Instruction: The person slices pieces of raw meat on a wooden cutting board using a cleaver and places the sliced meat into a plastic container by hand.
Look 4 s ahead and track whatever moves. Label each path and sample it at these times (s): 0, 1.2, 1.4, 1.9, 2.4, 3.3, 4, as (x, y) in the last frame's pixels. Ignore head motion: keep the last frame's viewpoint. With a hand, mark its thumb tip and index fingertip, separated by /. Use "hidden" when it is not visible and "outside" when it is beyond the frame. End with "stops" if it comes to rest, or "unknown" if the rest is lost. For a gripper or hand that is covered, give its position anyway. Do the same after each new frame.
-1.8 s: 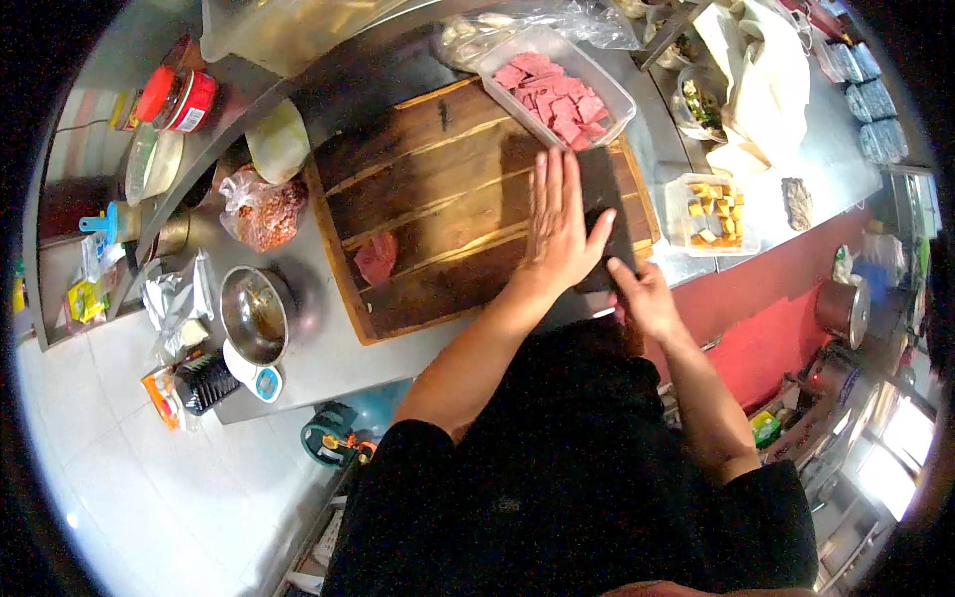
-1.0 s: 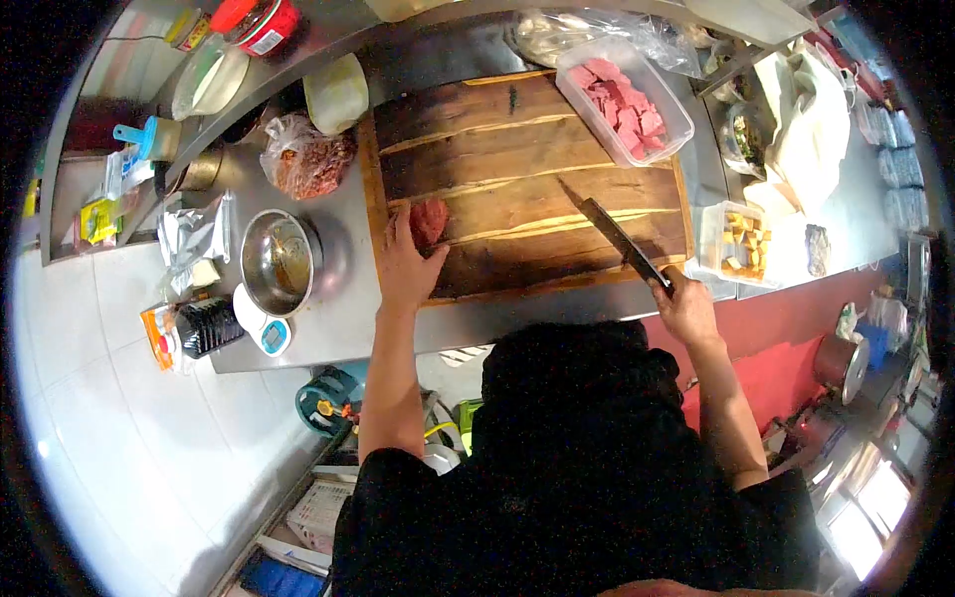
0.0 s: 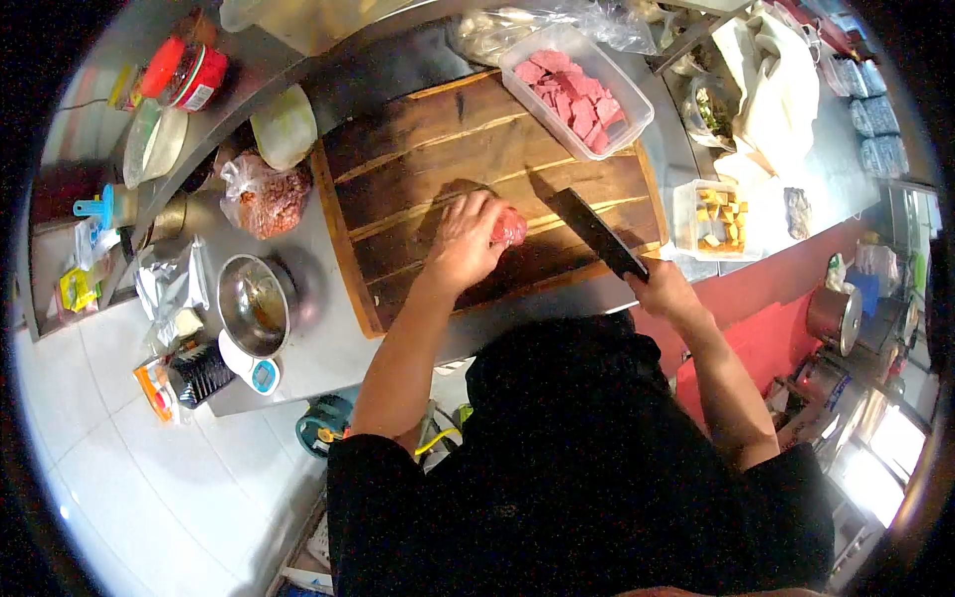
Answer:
dark steel cleaver: (597, 234) (551, 243) (540, 246) (544, 244) (545, 237) (579, 216) (554, 237)
chunk of raw red meat: (506, 228) (528, 247) (528, 247) (528, 247) (528, 247) (521, 239) (523, 247)
left hand: (497, 242)/(507, 203) (492, 259)/(474, 243) (469, 257)/(451, 237) (485, 255)/(499, 228) (500, 248)/(500, 224) (514, 263)/(518, 235) (524, 248)/(513, 232)
right hand: (628, 275)/(633, 270) (611, 259)/(607, 250) (604, 250)/(596, 240) (606, 240)/(598, 231) (594, 238)/(587, 231) (621, 258)/(630, 258) (592, 255)/(594, 248)

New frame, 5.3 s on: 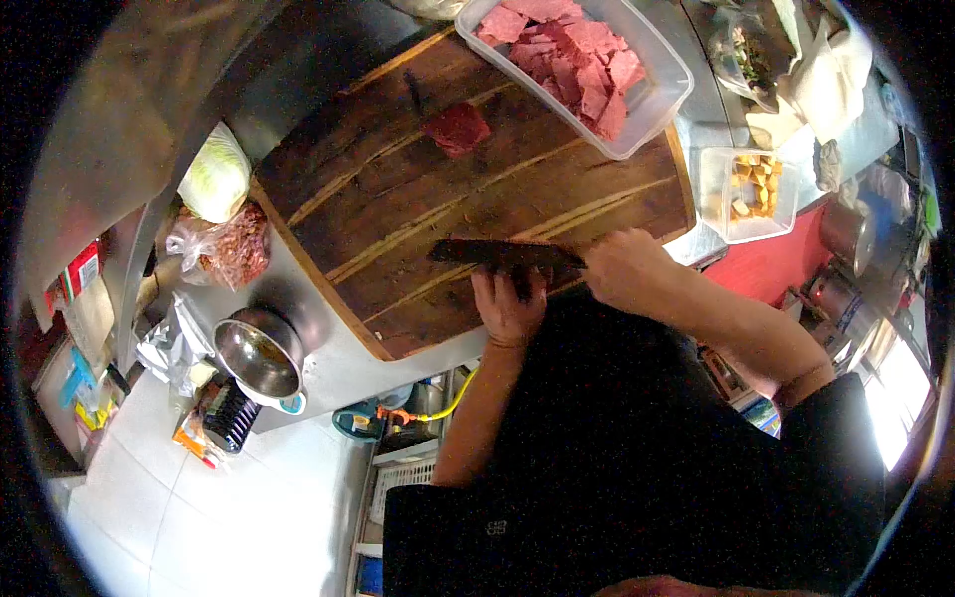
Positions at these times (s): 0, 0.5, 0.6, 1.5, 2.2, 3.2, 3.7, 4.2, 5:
dark steel cleaver: (504, 254) (518, 258) (527, 264) (546, 268) (515, 261) (531, 268) (487, 238) (530, 269) (531, 274)
right hand: (596, 276)/(589, 262) (604, 279)/(601, 260) (613, 284)/(602, 261) (632, 290)/(611, 260) (602, 282)/(594, 264) (620, 290)/(605, 266) (578, 260)/(580, 245) (612, 293)/(609, 272) (613, 296)/(609, 272)

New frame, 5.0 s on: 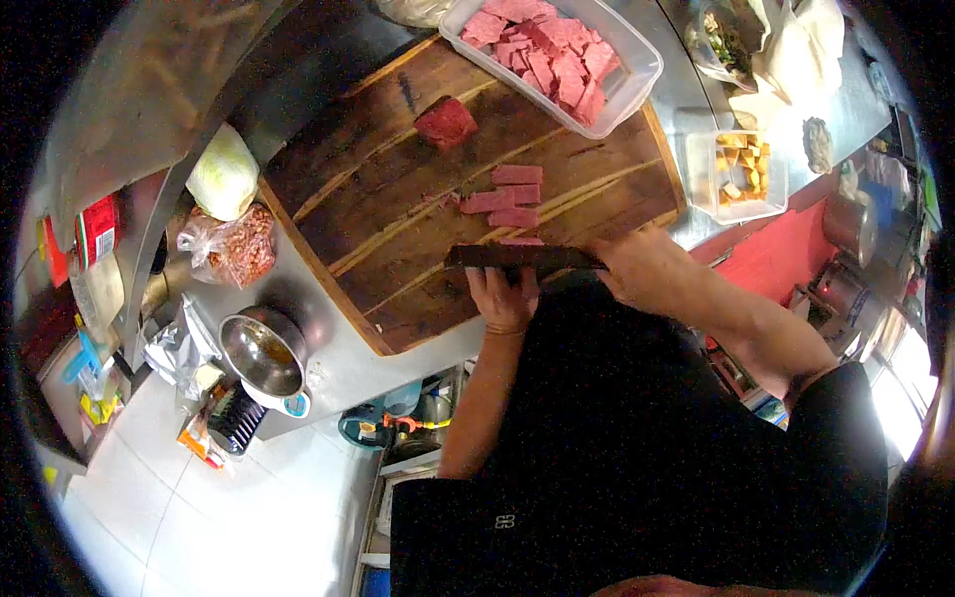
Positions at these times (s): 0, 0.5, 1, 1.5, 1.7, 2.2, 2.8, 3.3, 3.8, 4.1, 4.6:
dark steel cleaver: (522, 257) (460, 231) (524, 260) (461, 230) (510, 262) (461, 253) (516, 265) (484, 257) stops
right hand: (605, 274)/(599, 252) (542, 248)/(553, 241) (600, 277)/(599, 258) (545, 247)/(551, 231) (594, 278)/(593, 256) (541, 265)/(545, 247) (599, 282)/(601, 265) (560, 271)/(571, 254) (552, 275)/(562, 264) (559, 267)/(575, 255) (556, 277)/(567, 262)

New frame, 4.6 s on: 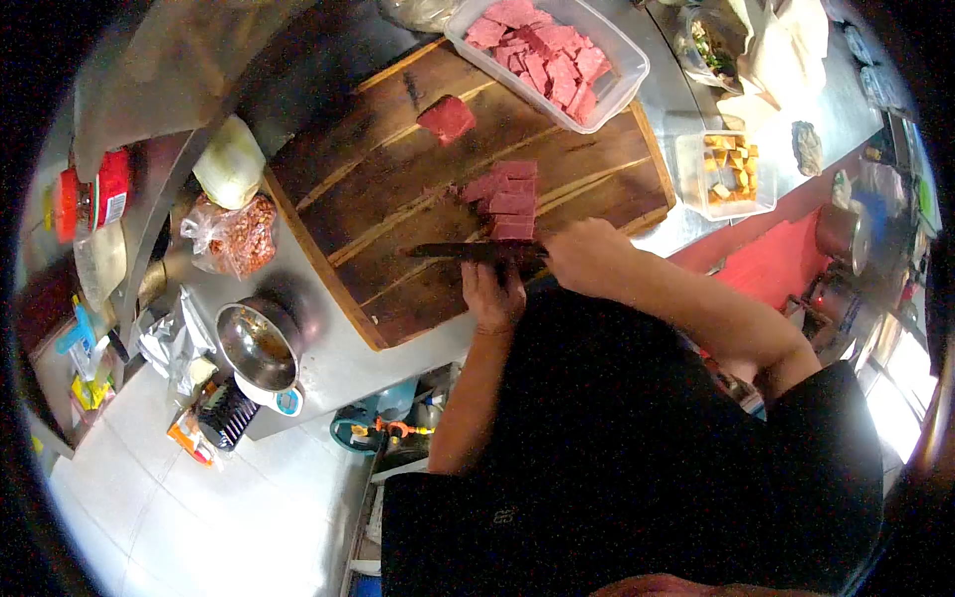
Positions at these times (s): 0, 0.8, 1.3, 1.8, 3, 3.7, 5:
dark steel cleaver: (476, 251) (479, 254) (515, 254) (445, 243) (457, 224) (584, 205) (619, 208)
left hand: (506, 261)/(497, 255) (507, 263)/(498, 254) (506, 262)/(496, 254) (505, 259)/(500, 253) (506, 258)/(501, 252) (547, 195)/(486, 157) (470, 133)/(451, 94)
right hand: (550, 267)/(560, 253) (549, 269)/(558, 257) (585, 275)/(597, 262) (518, 257)/(536, 248) (524, 253)/(541, 243) (604, 244)/(597, 253) (658, 264)/(663, 261)

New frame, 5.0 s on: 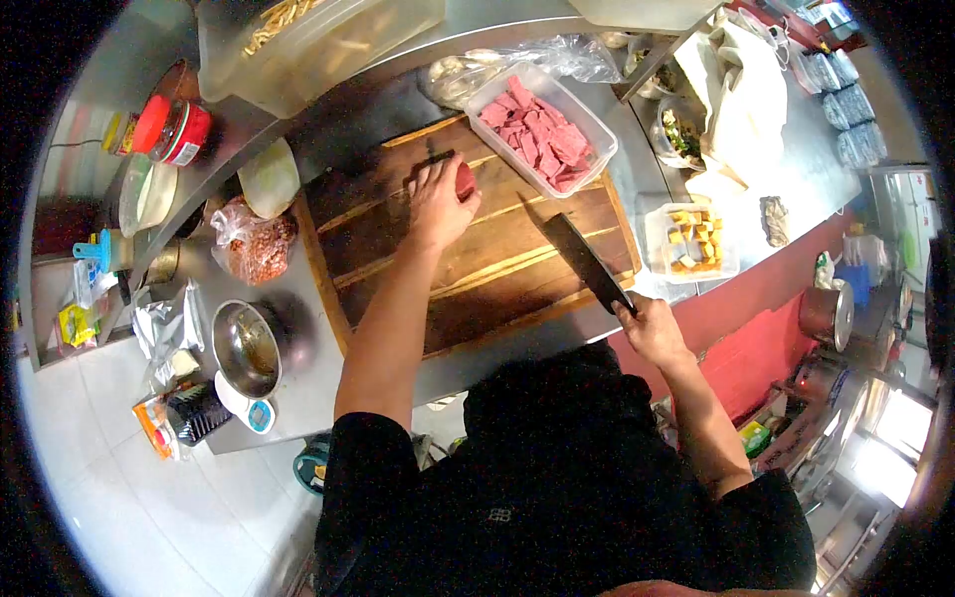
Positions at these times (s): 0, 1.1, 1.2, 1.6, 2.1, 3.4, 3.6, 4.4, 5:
dark steel cleaver: (585, 261) (590, 254) (590, 254) (587, 252) (584, 255) (520, 276) (472, 264) (520, 281) (515, 276)
smaller block of raw red meat: (461, 181) (505, 243) (508, 244) (517, 282) (515, 283) (516, 293) (515, 302) (518, 308) (517, 297)
left hand: (470, 191)/(460, 158) (502, 249)/(490, 214) (507, 251)/(493, 220) (514, 295)/(515, 272) (510, 299)/(521, 264) (530, 298)/(514, 272) (526, 296)/(514, 273) (527, 306)/(511, 284) (525, 293)/(514, 278)
right hand: (617, 308)/(624, 309) (611, 302)/(619, 308) (612, 299)/(618, 307) (611, 299)/(621, 306) (612, 302)/(618, 304) (586, 296)/(585, 288) (534, 284)/(543, 283) (588, 298)/(577, 286) (577, 292)/(574, 280)

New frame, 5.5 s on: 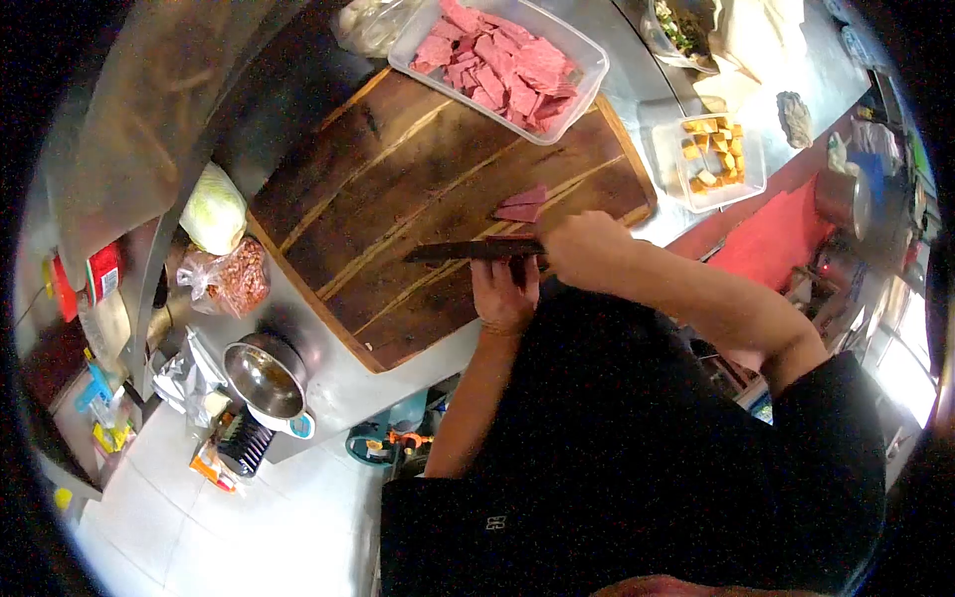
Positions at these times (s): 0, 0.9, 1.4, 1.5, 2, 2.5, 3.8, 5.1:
dark steel cleaver: (475, 249) (451, 242) (518, 260) (504, 255) (514, 263) (448, 257) (525, 268) (480, 246)
left hand: (528, 256)/(508, 245) (529, 259)/(512, 248) (525, 270)/(511, 260) (529, 265)/(511, 252) (520, 271)/(511, 262) stops
right hand: (561, 264)/(571, 259) (532, 246)/(544, 240) (598, 272)/(588, 256) (588, 270)/(588, 261) (593, 276)/(595, 261) (531, 263)/(547, 258) (598, 285)/(591, 264) (545, 263)/(564, 255)

